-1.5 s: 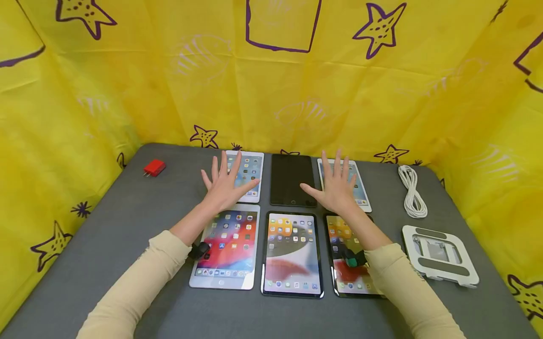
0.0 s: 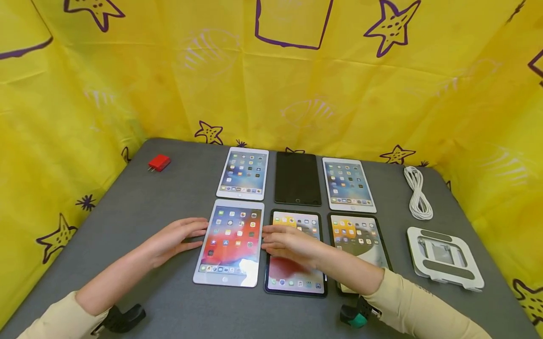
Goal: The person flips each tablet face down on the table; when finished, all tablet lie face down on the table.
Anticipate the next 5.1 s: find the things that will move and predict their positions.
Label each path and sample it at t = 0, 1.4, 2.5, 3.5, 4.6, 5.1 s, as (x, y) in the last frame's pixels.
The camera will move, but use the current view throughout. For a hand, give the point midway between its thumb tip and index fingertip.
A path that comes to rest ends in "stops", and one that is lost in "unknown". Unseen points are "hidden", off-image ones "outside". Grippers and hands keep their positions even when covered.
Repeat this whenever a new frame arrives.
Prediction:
gold tablet with white bezel: (231, 241) (224, 238) (225, 235) (233, 232) (237, 232) (242, 230)
left hand: (203, 224) (200, 215) (212, 206) (227, 207) (236, 257) (244, 267)
right hand: (260, 236) (253, 239) (241, 240) (231, 183) (235, 186) (241, 187)

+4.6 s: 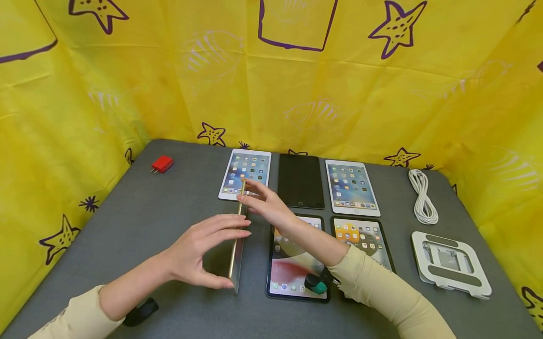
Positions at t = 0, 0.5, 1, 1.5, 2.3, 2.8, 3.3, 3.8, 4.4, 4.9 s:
gold tablet with white bezel: (239, 235) (244, 233) (253, 235) (254, 240) (237, 246) (233, 246) stops
left hand: (237, 261) (246, 271) (258, 274) (265, 276) (258, 285) (250, 287) (249, 284) (250, 282) (261, 261) (267, 238)
right hand: (237, 189) (243, 190) (258, 193) (265, 198) (260, 220) (261, 224) (257, 226) (254, 231) (284, 224) (326, 238)

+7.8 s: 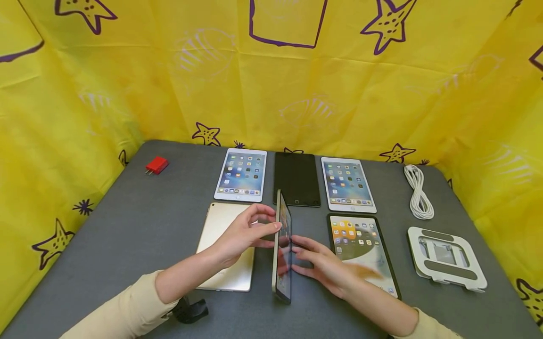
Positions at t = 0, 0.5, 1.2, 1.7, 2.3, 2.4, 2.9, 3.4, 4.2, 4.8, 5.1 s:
silver tablet with black bezel: (283, 245) (289, 245) (294, 246) (296, 246) (297, 244) (298, 245) (305, 245) (309, 247) (304, 251) (298, 253) (294, 252)
left hand: (275, 221) (285, 222) (291, 224) (292, 237) (307, 293) (308, 294) (320, 293) (326, 295) (323, 297) (282, 273) (275, 272)
right hand: (291, 246) (291, 231) (288, 196) (289, 197) (295, 197) (296, 197) (311, 203) (323, 211) (321, 221) (323, 224) (318, 228)

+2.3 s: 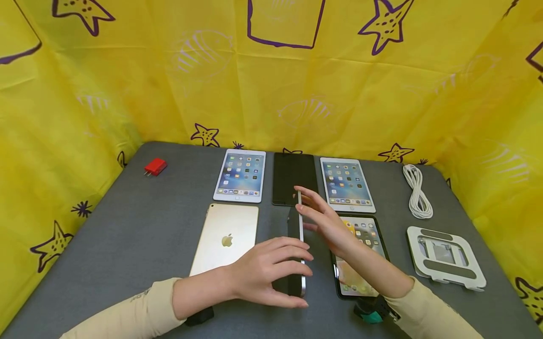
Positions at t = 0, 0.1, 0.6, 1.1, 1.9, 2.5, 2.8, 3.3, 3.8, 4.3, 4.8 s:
silver tablet with black bezel: (296, 245) (297, 245) (304, 245) (309, 248) (303, 252) (297, 253) (293, 253) stops
left hand: (307, 294) (308, 294) (320, 293) (326, 295) (323, 297) (282, 273) (275, 273) (270, 270) (270, 270) (271, 270) (275, 268)
right hand: (294, 197) (296, 197) (310, 203) (322, 211) (320, 221) (322, 225) (318, 228) (317, 231) (315, 234) (312, 238) (319, 232)

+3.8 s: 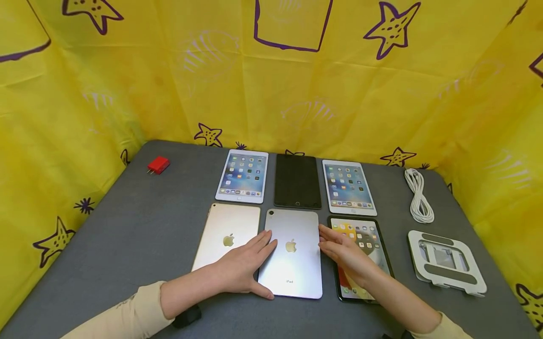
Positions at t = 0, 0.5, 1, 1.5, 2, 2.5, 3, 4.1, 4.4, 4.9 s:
silver tablet with black bezel: (361, 258) (361, 258) (361, 258) (361, 258) (361, 258) (361, 258) (361, 258) (350, 249) (344, 245) (340, 243)
left hand: (272, 271) (272, 271) (276, 269) (315, 248) (330, 246) (332, 246) (328, 241) (330, 232) (333, 230) (337, 227)
right hand: (317, 236) (314, 239) (321, 233) (367, 219) (386, 244) (386, 248) (386, 245) (365, 240) (354, 239) (342, 238)

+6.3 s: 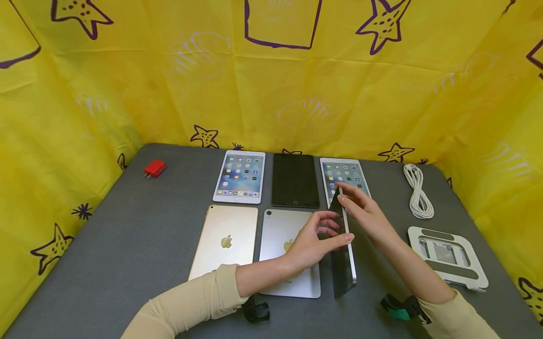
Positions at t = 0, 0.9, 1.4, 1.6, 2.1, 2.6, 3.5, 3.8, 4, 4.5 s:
silver tablet with black bezel: (343, 242) (343, 242) (351, 241) (356, 242) (363, 247) (360, 251) (355, 257) stops
left hand: (342, 226) (360, 272) (372, 287) (379, 289) (394, 293) (369, 284) (340, 278) (340, 278) (337, 272) (271, 190)
right hand: (337, 191) (338, 192) (355, 199) (361, 202) (375, 207) (378, 218) (375, 233) (374, 235) (362, 221) (293, 189)

